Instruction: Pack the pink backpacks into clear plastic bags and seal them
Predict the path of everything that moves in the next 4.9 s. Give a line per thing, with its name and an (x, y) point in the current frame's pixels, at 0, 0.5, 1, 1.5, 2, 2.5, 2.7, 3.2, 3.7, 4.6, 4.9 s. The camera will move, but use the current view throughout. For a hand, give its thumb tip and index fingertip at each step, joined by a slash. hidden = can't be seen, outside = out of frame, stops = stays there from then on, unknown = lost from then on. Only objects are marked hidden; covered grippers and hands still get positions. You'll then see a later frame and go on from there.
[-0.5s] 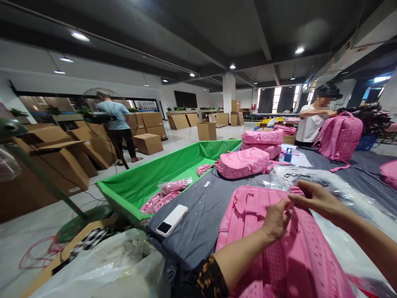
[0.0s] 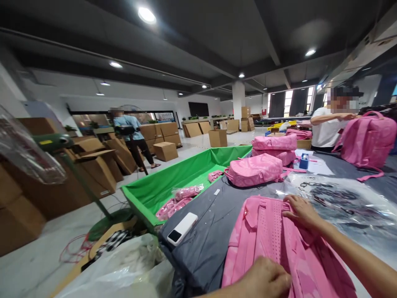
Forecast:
pink camouflage backpack: (279, 257) (281, 259) (281, 285) outside (291, 272) (288, 264) (288, 261) (278, 255) (289, 273) stops
left hand: (294, 279)/(282, 293) (260, 190)/(256, 195) (264, 228)/(266, 218) (272, 223)/(270, 219) (300, 244)/(284, 218) (293, 242)/(288, 220) (293, 241)/(289, 222) (287, 237)/(286, 220) (281, 220)/(281, 210) outside outside/(294, 285)
right hand: (281, 212)/(284, 204) (285, 212)/(283, 203) (292, 232)/(288, 225) (288, 226)/(288, 222) (285, 222)/(287, 222) (303, 221)/(302, 215) (305, 223)/(300, 217) (248, 209)/(251, 206) (272, 262)/(265, 240) outside outside

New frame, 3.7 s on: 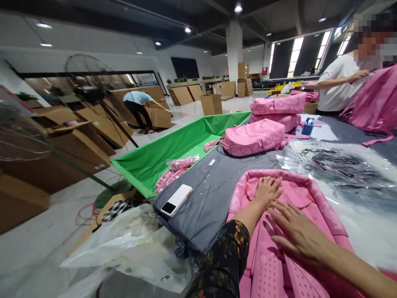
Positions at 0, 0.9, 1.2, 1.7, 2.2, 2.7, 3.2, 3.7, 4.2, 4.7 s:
pink camouflage backpack: (285, 236) (285, 236) (286, 237) (275, 240) (271, 226) (268, 222) (270, 222) (272, 222) (269, 225) (273, 220)
clear plastic bag: hidden hidden hidden hidden (383, 206) (368, 190) (380, 199) (380, 199) (376, 202) (360, 174)
left hand: (280, 189)/(281, 179) (290, 277)/(291, 256) (281, 257)/(289, 245) outside/(281, 248) (289, 239)/(287, 212) (282, 241)/(282, 213) unknown
right hand: (269, 229)/(263, 208) (284, 271)/(279, 269) outside (294, 249)/(279, 239) (325, 193)/(315, 189) (322, 170)/(322, 171) (340, 223)/(343, 216) (357, 237)/(366, 238) (343, 209)/(349, 218) (381, 151)/(375, 162)

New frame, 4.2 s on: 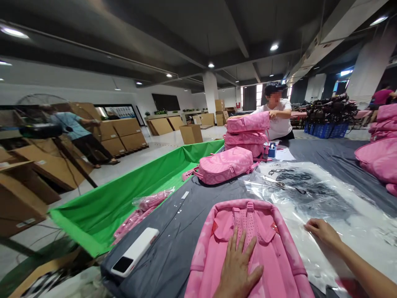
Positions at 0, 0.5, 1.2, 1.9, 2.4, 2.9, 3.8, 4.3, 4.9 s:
pink camouflage backpack: (248, 258) (251, 252) (253, 258) (253, 258) (253, 258) (253, 258) (256, 291) (251, 271) (246, 252)
clear plastic bag: (316, 211) (299, 188) (241, 238) (246, 243) (251, 207) (247, 202) (252, 295) (249, 285) (247, 275)
left hand: (258, 269)/(256, 239) (264, 270)/(257, 238) (254, 245)/(250, 261) (205, 235)/(213, 226) (206, 203)/(205, 213) (207, 212)/(204, 210) outside unknown
right hand: (303, 223)/(311, 231) (308, 169)/(309, 177) (255, 273)/(268, 270) (293, 265)/(276, 257) (303, 216)/(315, 221) (283, 221)/(280, 222) unknown

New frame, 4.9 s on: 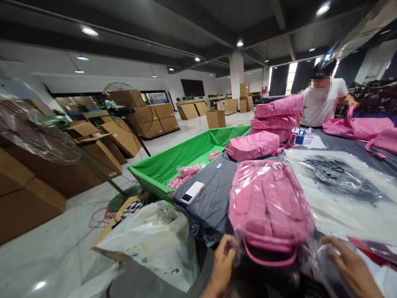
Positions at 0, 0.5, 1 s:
pink camouflage backpack: (270, 205) (265, 193) (265, 193)
dark tag with barcode label: hidden (294, 286) outside
left hand: (228, 236)/(231, 245) (285, 272)/(281, 256) (303, 267)/(288, 268)

